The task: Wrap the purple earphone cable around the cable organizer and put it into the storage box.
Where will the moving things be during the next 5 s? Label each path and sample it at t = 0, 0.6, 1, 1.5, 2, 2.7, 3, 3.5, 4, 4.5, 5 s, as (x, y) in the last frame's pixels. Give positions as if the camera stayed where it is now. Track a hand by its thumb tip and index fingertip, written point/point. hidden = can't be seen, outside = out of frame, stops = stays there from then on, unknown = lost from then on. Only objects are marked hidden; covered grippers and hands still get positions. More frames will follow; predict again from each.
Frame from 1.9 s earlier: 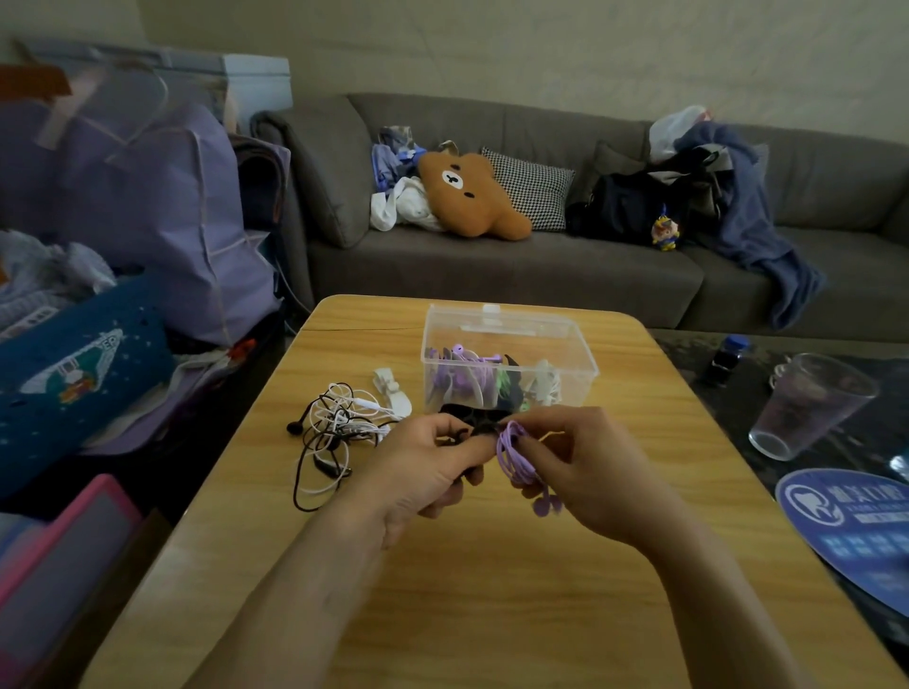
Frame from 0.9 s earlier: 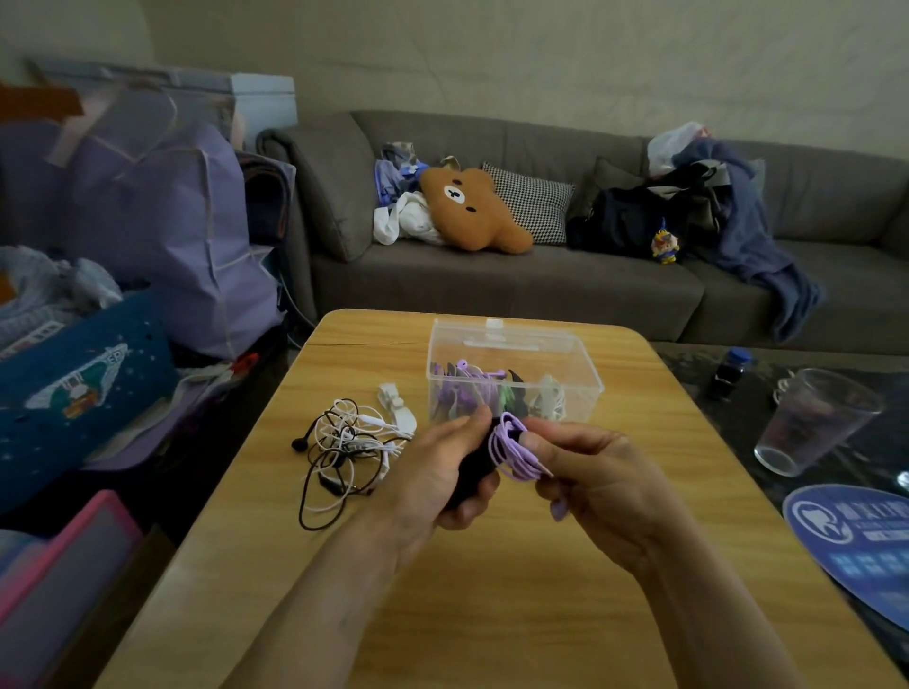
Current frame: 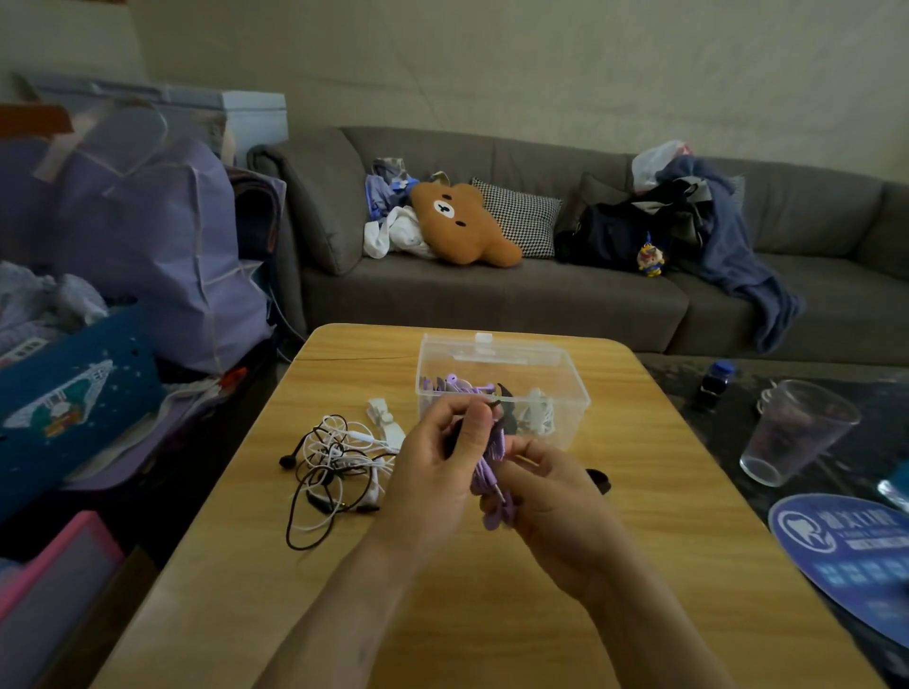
purple earphone cable: (490, 469) (506, 477) (508, 469) (494, 463) (478, 468) (477, 476) (484, 462) (475, 481) (481, 472) (469, 454) (456, 451)
black cable organizer: (463, 433) (477, 452) (495, 451) (493, 439) (469, 441) (457, 461) (477, 464) (464, 493) (470, 481) (457, 469) (466, 484)
left hand: (487, 412)/(503, 417) (539, 457)/(497, 450) (505, 477)/(508, 433) (490, 458)/(499, 427) (463, 470)/(475, 429) (474, 454)/(478, 473) (477, 438)/(489, 467) (485, 470)/(476, 479) (467, 444)/(482, 473) (461, 421)/(479, 453) (469, 429)/(468, 459)
right hand: (477, 466)/(475, 465) (491, 467)/(479, 466) (502, 468)/(499, 453) (495, 464)/(496, 450) (479, 471)/(480, 460) (483, 459)/(471, 449) (498, 442)/(480, 447) (491, 458)/(472, 467) (487, 455)/(471, 443) (482, 429)/(470, 432) (470, 450)/(468, 439)

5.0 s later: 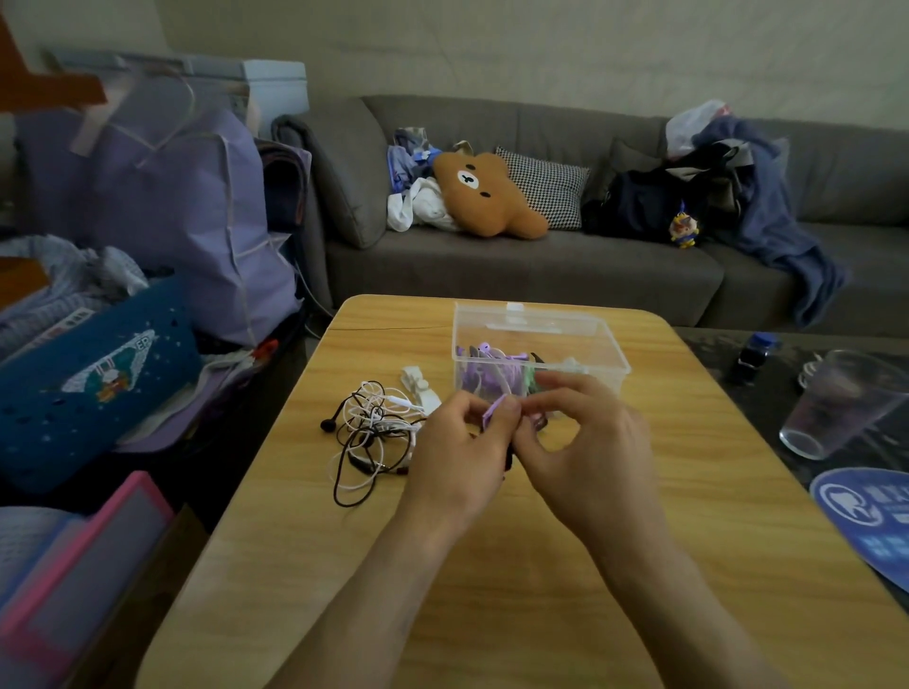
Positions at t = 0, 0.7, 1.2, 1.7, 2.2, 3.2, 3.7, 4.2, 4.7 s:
purple earphone cable: (498, 413) (506, 428) (505, 445) (490, 427) (499, 441) (488, 404) (480, 395) (501, 387) (561, 333)
black cable organizer: (508, 446) (503, 435) (508, 421) (508, 412) (501, 424) (479, 382) (459, 388) (482, 367) (540, 329)
left hand: (512, 392)/(510, 422) (499, 396)/(509, 430) (495, 393)/(493, 431) (507, 374)/(501, 442) (516, 398)/(512, 397) (464, 360)/(491, 378) (437, 366)/(470, 362) (476, 359)/(487, 343) (505, 359)/(485, 324)
right hand: (512, 413)/(511, 402) (515, 418)/(521, 436) (521, 400)/(523, 403) (502, 417)/(489, 400) (508, 455)/(504, 422) (501, 417)/(511, 398) (469, 432)/(487, 397) (491, 426)/(497, 415) (565, 352)/(568, 356)

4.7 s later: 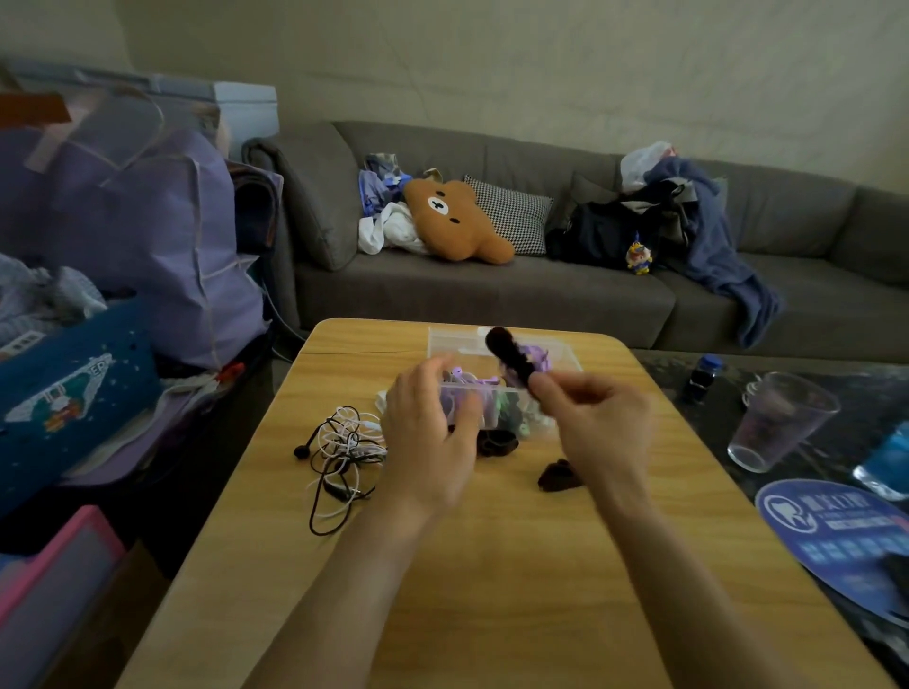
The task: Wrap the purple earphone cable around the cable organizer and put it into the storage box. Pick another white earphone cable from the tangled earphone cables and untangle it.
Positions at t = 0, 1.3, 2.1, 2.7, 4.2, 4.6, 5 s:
purple earphone cable: (531, 361) (542, 400) stops
black cable organizer: (511, 357) (522, 385) stops
tangled white and black earphone cables: (345, 456) (380, 470) (458, 483) (484, 504) (464, 506) (480, 502) (460, 499)
left hand: (479, 385)/(459, 352) (352, 451)/(351, 449) (394, 424)/(364, 401) (411, 399)/(427, 397) (370, 381)/(378, 402) (359, 368)/(352, 393) (325, 383)/(305, 430)
right hand: (534, 378)/(538, 382) (388, 516)/(424, 445) (559, 375)/(529, 389) (521, 436)/(517, 425) (590, 385)/(589, 406) (614, 381)/(581, 415) (626, 368)/(607, 409)

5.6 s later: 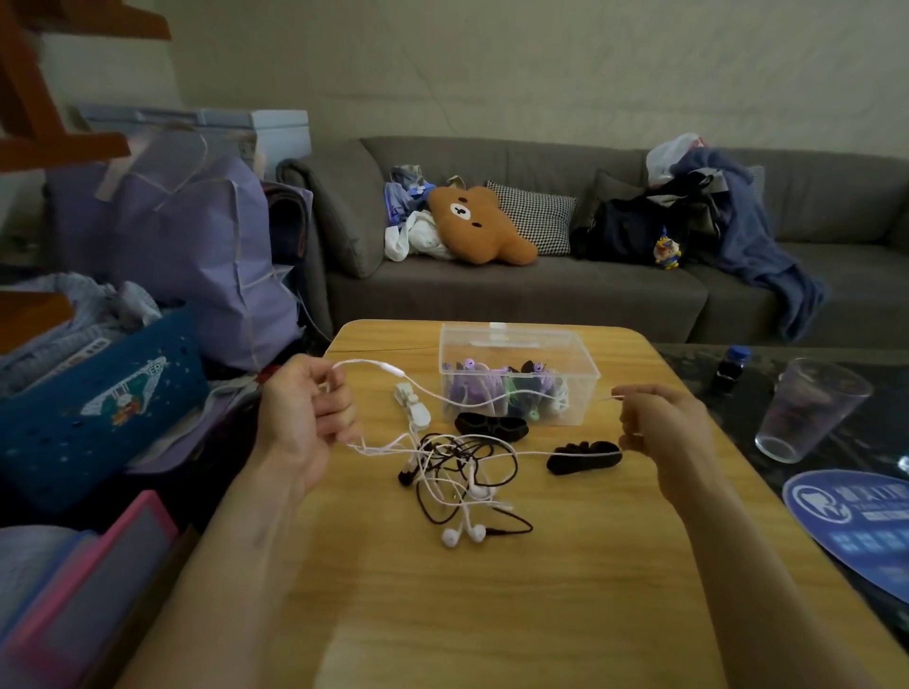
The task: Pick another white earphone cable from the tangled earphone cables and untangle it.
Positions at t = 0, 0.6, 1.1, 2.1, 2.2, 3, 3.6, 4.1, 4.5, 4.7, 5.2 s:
tangled white and black earphone cables: (462, 476) (478, 492) (404, 448) (473, 433) (475, 424) (489, 427) (487, 461) (483, 453) (465, 454) (463, 459) (469, 460)
left hand: (333, 366)/(335, 383) (465, 435)/(463, 420) (421, 405)/(423, 403) (453, 445)/(453, 429) (465, 433)/(462, 421) (473, 426)/(468, 399) (494, 419)/(496, 395) (474, 429)/(467, 430) (459, 417)/(449, 421) (463, 427)/(453, 429) (469, 427)/(463, 420)
right hand: (622, 408)/(609, 395) (478, 411)/(474, 411) (585, 333)/(583, 327) (497, 379)/(493, 395) (498, 378)/(494, 391) (549, 358)/(546, 367) (487, 387)/(483, 395) (497, 380)/(493, 395) (474, 429)/(484, 433) (488, 429)/(501, 441) (489, 430)/(498, 435)

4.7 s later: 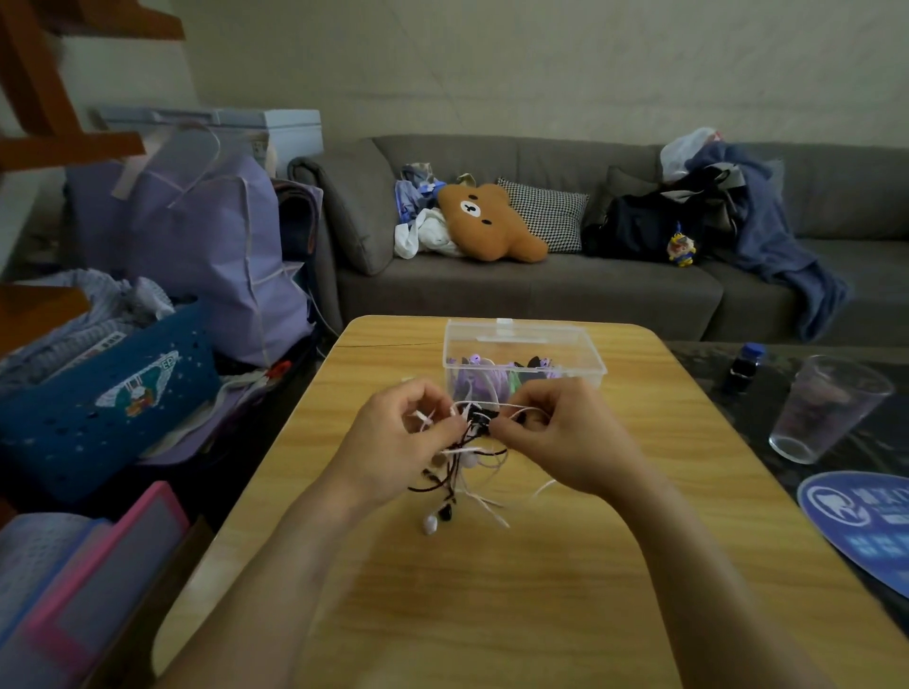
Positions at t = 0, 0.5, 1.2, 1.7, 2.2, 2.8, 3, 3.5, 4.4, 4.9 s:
tangled white and black earphone cables: (463, 452) (470, 454) (465, 451) (478, 470) (462, 456) (479, 455) (477, 448) (488, 461) (482, 479) (488, 490)
left hand: (464, 420)/(454, 421) (470, 421)/(464, 413) (457, 407)/(469, 417) (483, 462)/(479, 438) (417, 392)/(415, 380) (469, 404)/(465, 367) (513, 443)/(503, 399) (496, 430)/(490, 424) (491, 431)/(481, 424) (503, 454)/(490, 454)
right hand: (489, 422)/(502, 435) (490, 423)/(499, 429) (484, 404)/(486, 419) (498, 378)/(507, 432) (502, 395)/(505, 429) (496, 415)/(498, 418) (493, 402)/(492, 404) (527, 369)/(525, 378) (484, 402)/(478, 398) (506, 389)/(499, 400)

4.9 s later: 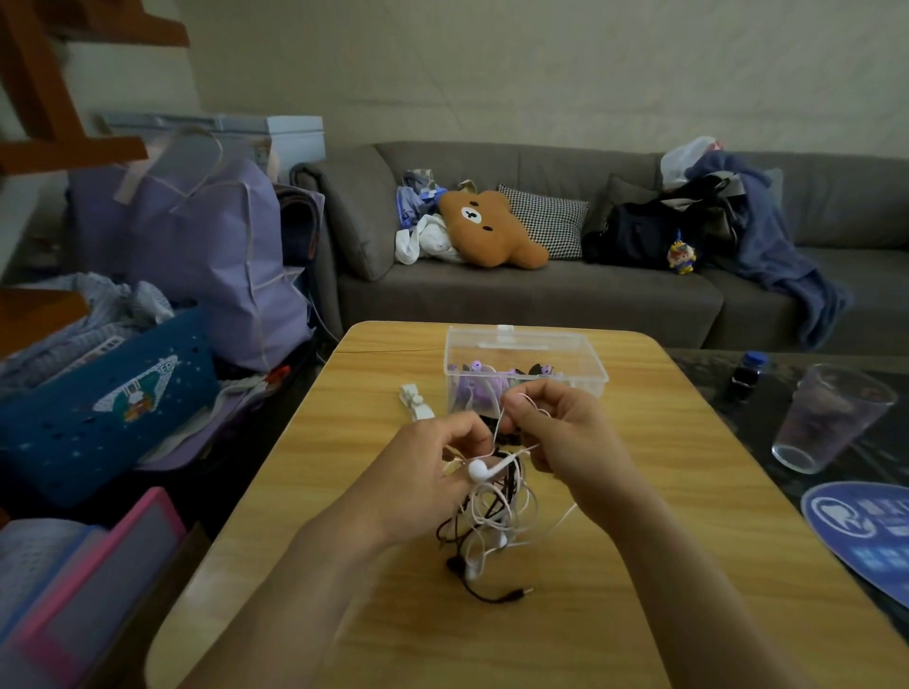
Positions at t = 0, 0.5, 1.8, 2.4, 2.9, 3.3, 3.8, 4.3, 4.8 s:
tangled white and black earphone cables: (490, 500) (490, 491) (481, 485) (479, 494) (483, 460) (467, 468) (455, 468) (454, 452) (462, 458)
left hand: (505, 463)/(492, 463) (503, 470)/(486, 456) (499, 462)/(480, 439) (477, 458)/(470, 450) (478, 435)/(481, 412) (461, 422)/(473, 432) (434, 410)/(450, 429) (432, 393)/(449, 402) (450, 408)/(464, 410)
right hand: (508, 397)/(500, 408) (530, 382)/(511, 397) (494, 429)/(494, 398) (485, 432)/(467, 431) (500, 434)/(501, 423) (472, 440)/(472, 421) (459, 435)/(453, 420) (461, 410)/(466, 409) (483, 415)/(471, 408)

